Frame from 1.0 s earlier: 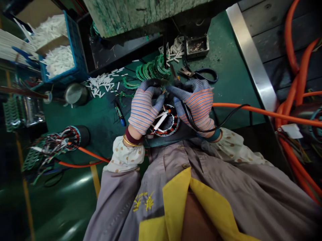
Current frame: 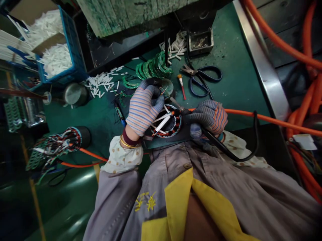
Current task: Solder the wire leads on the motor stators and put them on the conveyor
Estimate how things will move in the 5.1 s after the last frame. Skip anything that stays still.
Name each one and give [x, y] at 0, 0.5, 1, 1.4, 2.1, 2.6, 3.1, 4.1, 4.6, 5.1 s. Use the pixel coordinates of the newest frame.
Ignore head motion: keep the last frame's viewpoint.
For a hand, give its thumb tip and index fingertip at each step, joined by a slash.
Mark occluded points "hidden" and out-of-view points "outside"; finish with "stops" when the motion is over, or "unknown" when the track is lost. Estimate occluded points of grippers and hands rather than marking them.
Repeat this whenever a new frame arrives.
soldering iron with black handle: [187, 114] [187, 114] [186, 114] [185, 114] [208, 115] [258, 102] [202, 102] [187, 106] [185, 112] [174, 88]
right hand: [178, 126]/[178, 120] [185, 124]/[176, 119] [180, 121]/[177, 120] [179, 119]/[177, 120] [207, 120]/[197, 115] [266, 106]/[242, 103] [205, 108]/[197, 97] [181, 111]/[174, 103] [182, 125]/[174, 118] [169, 101]/[164, 90]

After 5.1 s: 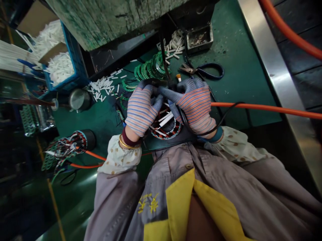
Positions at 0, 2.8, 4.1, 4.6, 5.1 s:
soldering iron with black handle: [173, 89] [184, 110] [217, 79] [191, 113] [188, 112]
left hand: [163, 96]/[156, 97] [158, 95]/[155, 93] [155, 92]/[153, 96] [163, 98]/[160, 97] [163, 97]/[160, 97]
right hand: [168, 103]/[163, 91] [177, 117]/[176, 116] [217, 88]/[211, 77] [183, 128]/[177, 119] [177, 121]/[178, 119]

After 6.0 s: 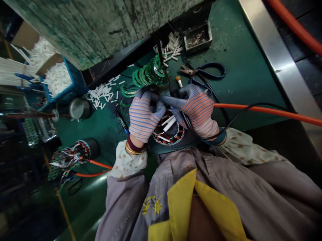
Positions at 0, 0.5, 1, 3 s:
soldering iron with black handle: [176, 96] [187, 115] [184, 116] [201, 38]
left hand: [159, 102]/[156, 103] [162, 100]/[157, 103] [160, 102]/[154, 102] [122, 120]/[118, 115]
right hand: [163, 98]/[171, 95] [177, 128]/[176, 125] [176, 124]/[175, 123] unknown

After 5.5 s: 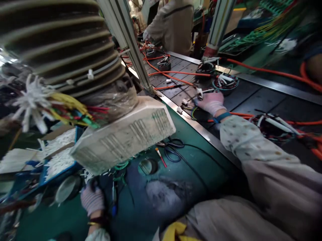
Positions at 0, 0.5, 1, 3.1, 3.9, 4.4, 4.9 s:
motor stator with orange cable: hidden [260, 155] [175, 214] [167, 226] [167, 226] [168, 224] [172, 219]
short white insulating sleeve: hidden hidden hidden [147, 188] [147, 191] [150, 191] [157, 199]
left hand: [101, 181]/[101, 178] [97, 174]/[100, 185] [110, 188]/[112, 180] [143, 193]/[148, 182] [152, 195]/[152, 184] [154, 194]/[152, 184] [166, 206]/[160, 199]
right hand: [195, 101]/[203, 102] [226, 170]/[223, 157] [182, 234]/[174, 230] [145, 213]/[154, 203] [147, 206]/[157, 199] [151, 207]/[159, 198] outside/[166, 193]

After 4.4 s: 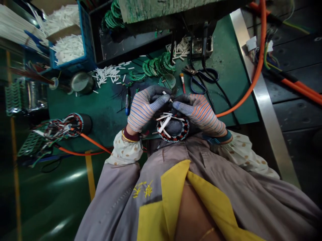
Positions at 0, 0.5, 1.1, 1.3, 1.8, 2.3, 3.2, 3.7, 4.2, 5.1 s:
soldering iron with black handle: [204, 44] [204, 44] [204, 44] [204, 44] [204, 44] [217, 33] [181, 92] [187, 106] [185, 109] [191, 105]
motor stator with orange cable: [173, 126] [173, 128] [168, 119] [168, 120] stops
short white insulating sleeve: [167, 96] [170, 106] hidden hidden hidden hidden hidden hidden hidden hidden
left hand: [174, 94]/[168, 94] [181, 110]/[170, 110] [168, 100]/[168, 98] [163, 82]/[165, 79] [165, 80]/[165, 80] [176, 96]/[169, 97] [171, 91]/[167, 97] [167, 93]/[163, 90] [166, 95]/[163, 91] [167, 92]/[161, 90]
right hand: [167, 104]/[171, 108] [176, 138]/[175, 111] [181, 91]/[185, 88] [182, 87]/[184, 83] [185, 99]/[184, 93] [198, 32]/[192, 37] [178, 96]/[172, 91] [180, 115]/[177, 110] [177, 119]/[178, 117] [183, 111]/[179, 107]

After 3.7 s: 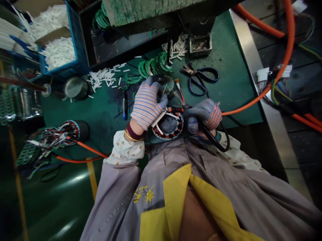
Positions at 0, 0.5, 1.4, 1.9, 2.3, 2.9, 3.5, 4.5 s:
soldering iron with black handle: [187, 108] [185, 111] [192, 108] [178, 90] [175, 91] [179, 101] [184, 110] [186, 104]
right hand: [180, 119]/[177, 113] [177, 122]/[178, 120] [183, 116]/[179, 111] [166, 99]/[163, 91] [168, 99]/[162, 90] unknown

